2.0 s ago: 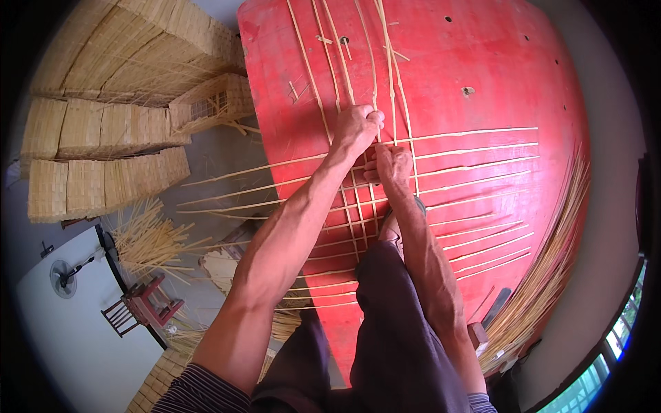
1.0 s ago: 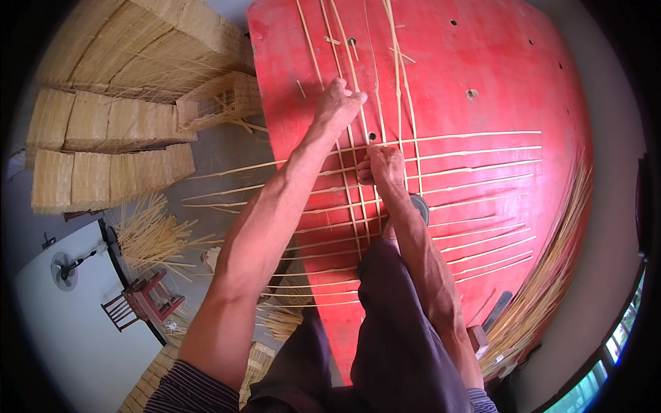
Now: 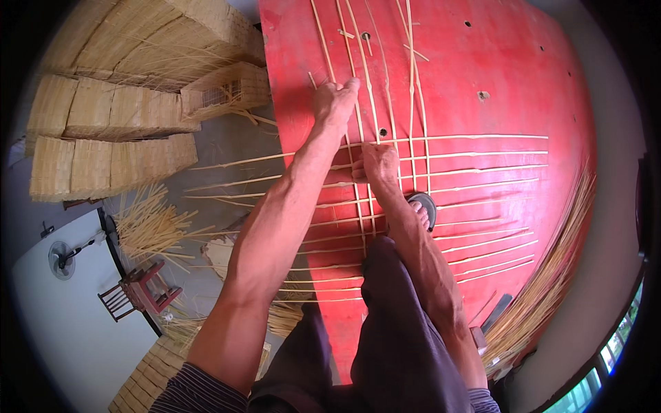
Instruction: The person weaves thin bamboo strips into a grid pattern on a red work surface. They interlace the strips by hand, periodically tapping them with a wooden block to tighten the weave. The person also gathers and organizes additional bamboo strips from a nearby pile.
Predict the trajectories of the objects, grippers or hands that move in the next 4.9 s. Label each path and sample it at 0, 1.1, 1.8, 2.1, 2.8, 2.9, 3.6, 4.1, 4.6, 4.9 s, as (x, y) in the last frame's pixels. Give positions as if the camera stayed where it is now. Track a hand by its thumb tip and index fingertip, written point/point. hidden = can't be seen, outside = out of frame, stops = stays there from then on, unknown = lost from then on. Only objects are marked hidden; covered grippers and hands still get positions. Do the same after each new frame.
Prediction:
thin bamboo strip: (360, 134) (369, 190) stops
thin bamboo strip: (349, 150) (347, 136) (351, 142) (354, 190) stops
thin bamboo strip: (355, 145) (355, 145) (355, 145) (355, 145) (332, 148) (337, 147) (359, 135) (352, 142) stops
left hand: (356, 81)/(349, 89) (341, 98)/(324, 91) (352, 132)/(355, 126) (326, 125)/(310, 110) (333, 149)/(323, 147) (336, 147)/(328, 145) (346, 145)/(344, 143) (303, 174)/(297, 164) (333, 172)/(322, 165) (340, 166)/(337, 165)
right hand: (368, 143)/(362, 157) (350, 142)/(346, 157) (356, 142)/(352, 159) (359, 139)/(365, 153) (355, 143)/(369, 141) (354, 143)/(368, 140) (355, 140)/(361, 134) (364, 158)/(365, 142) stops

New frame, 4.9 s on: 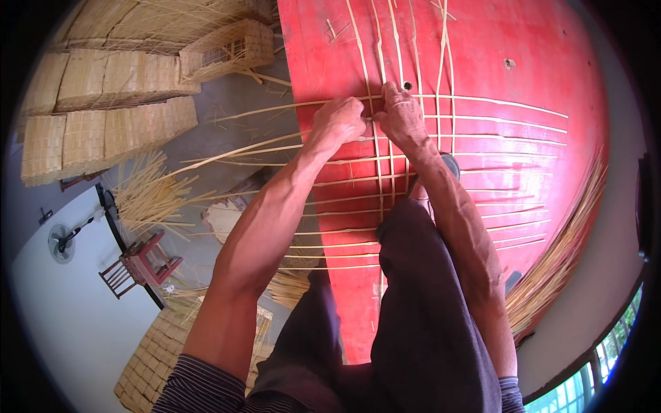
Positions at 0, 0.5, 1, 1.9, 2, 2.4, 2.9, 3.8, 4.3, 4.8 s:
left hand: (357, 122)/(353, 120) (367, 121)/(363, 120) (324, 142)/(317, 131) (365, 144)/(362, 141) (367, 145)/(364, 140) (330, 166)/(326, 155) (356, 167)/(352, 168) (324, 193)/(318, 179) (363, 187)/(359, 187) (364, 185)/(362, 186)
right hand: (379, 116)/(386, 94) (376, 114)/(385, 94) (378, 136)/(382, 130) (378, 136)/(384, 127) (378, 135)/(386, 127) (380, 157)/(385, 152) (383, 154)/(388, 149) (384, 172)/(390, 167) stops

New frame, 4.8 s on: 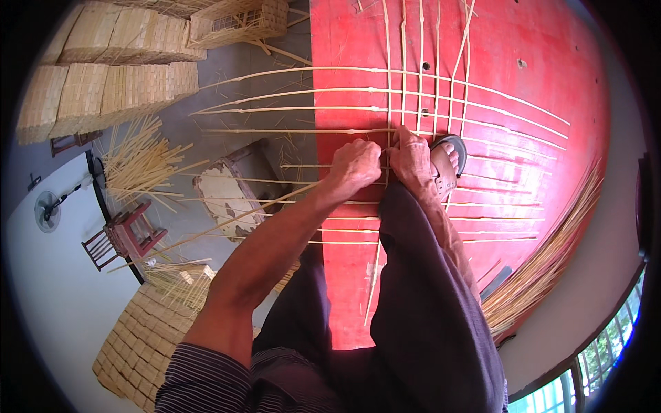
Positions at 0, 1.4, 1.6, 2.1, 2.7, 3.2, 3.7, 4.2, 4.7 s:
left hand: (371, 159)/(367, 159) (383, 176)/(380, 177) (361, 164)/(354, 165) (363, 170)/(352, 163) (311, 191)/(310, 187) (326, 194)/(329, 183) (369, 185)/(367, 188) (374, 194)/(370, 192) (376, 197)/(372, 193)
right hand: (392, 149)/(399, 140) (403, 161)/(403, 163) (388, 156)/(389, 159) (390, 164)/(393, 165) (393, 177)/(395, 177) (392, 181)/(397, 177) (391, 178)/(395, 176) (385, 179)/(387, 175) (382, 176)/(384, 175)

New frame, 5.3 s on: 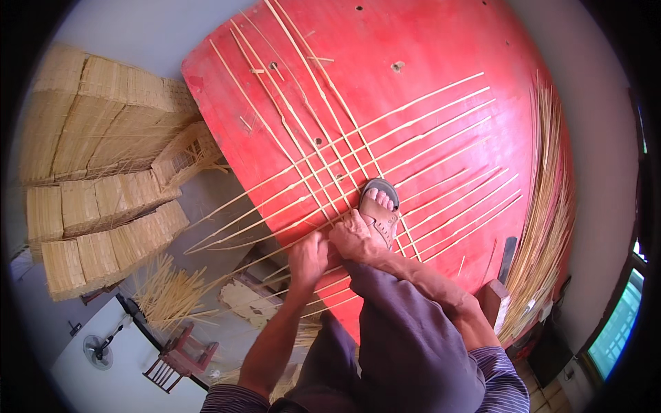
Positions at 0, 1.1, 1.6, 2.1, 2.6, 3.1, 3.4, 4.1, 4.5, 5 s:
thin bamboo strip: (295, 164) (322, 153) (321, 152) (318, 153) (320, 152) stops
thin bamboo strip: (304, 180) (304, 180) (304, 180) (304, 180) (304, 180) (318, 173) (318, 173) (321, 172) (325, 168) (325, 168)
thin bamboo strip: (310, 195) (310, 195) (310, 195) (310, 195) (310, 195) (310, 195) (310, 195) (310, 195) (378, 159) (377, 159)
left hand: (336, 236)/(332, 237) (357, 133)/(351, 136) (358, 132)/(353, 134) (355, 130)/(350, 131) (359, 129)/(352, 133) (364, 145)/(359, 148) (361, 143)/(356, 145) (365, 144)/(357, 145) (367, 156)/(364, 161) (370, 156)/(362, 160)
right hand: (351, 239)/(353, 237) (433, 98)/(425, 100) (378, 117)/(371, 123) (379, 125)/(370, 126) (378, 128)/(371, 126) (421, 116)/(417, 122) (404, 119)/(401, 124) (385, 148)/(379, 148) (424, 137)/(422, 139) (404, 137)/(401, 143)

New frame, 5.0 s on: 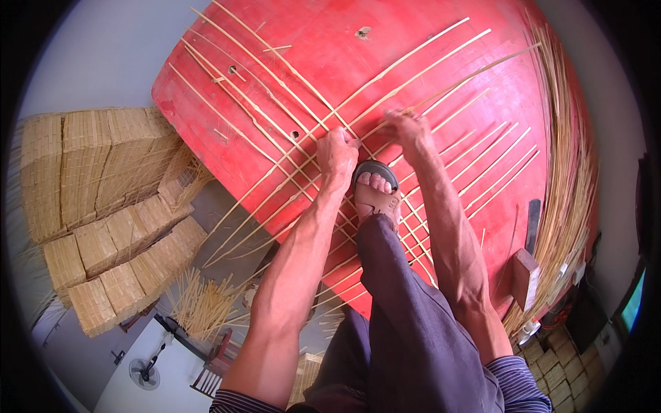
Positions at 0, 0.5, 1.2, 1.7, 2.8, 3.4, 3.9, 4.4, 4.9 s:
thin bamboo strip: (362, 139) (361, 142) (314, 171) stops
thin bamboo strip: hidden hidden hidden (335, 175) (368, 151) (335, 188) stops
thin bamboo strip: hidden hidden hidden (339, 196) hidden (378, 165) (381, 164) (381, 169) (346, 203)
left hand: (354, 138)/(347, 144) (357, 138)/(346, 143) (346, 128)/(339, 131) (351, 135)/(344, 138) (359, 151)/(356, 156) (371, 168)/(372, 168) (374, 166)/(373, 169) (370, 162)/(366, 166) (381, 174)/(378, 178)
right hand: (385, 109)/(384, 117) (373, 139)/(366, 142) (390, 352)/(395, 350) (404, 276)/(402, 275) (386, 139)/(377, 144) (435, 117)/(432, 120) (404, 136)/(397, 140) (396, 165)/(389, 168) (457, 125)/(453, 142)

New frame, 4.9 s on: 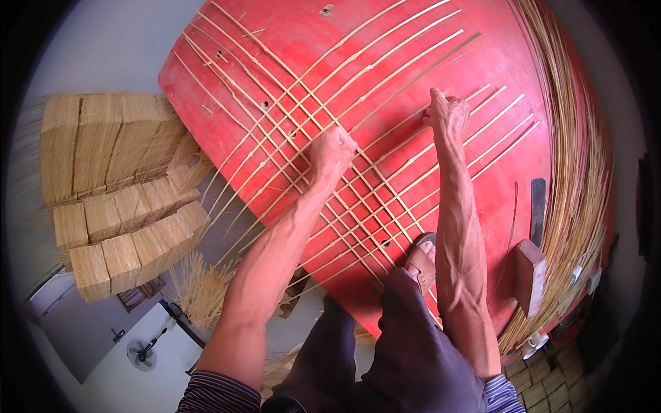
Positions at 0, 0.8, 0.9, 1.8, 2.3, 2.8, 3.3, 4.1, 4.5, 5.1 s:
thin bamboo strip: (362, 174) (362, 174) (362, 174) (374, 164) stops
thin bamboo strip: (373, 191) (373, 191) (373, 191) (373, 191) (373, 191) (373, 191) (381, 201) (384, 176) stops
thin bamboo strip: (384, 205) (384, 205) (384, 205) (384, 205) (384, 205) (384, 205) (384, 205) (384, 205) (384, 205) (395, 191)
left hand: (354, 143)/(350, 147) (356, 151)/(353, 152) (357, 150)/(354, 150) (372, 164)/(367, 167) (370, 162)/(365, 165) (371, 159)/(365, 165) (383, 179)/(377, 182) (378, 177)/(374, 181) (384, 176)/(378, 181) (395, 193)/(389, 197)
right hand: (434, 90)/(433, 110) (376, 135)/(375, 149) (376, 134)/(375, 148) (422, 124)/(416, 128) (389, 155)/(382, 165) (383, 161)/(376, 172) (451, 123)/(449, 128) (402, 162)/(394, 171) (409, 165)/(402, 167) (453, 149)/(448, 150)

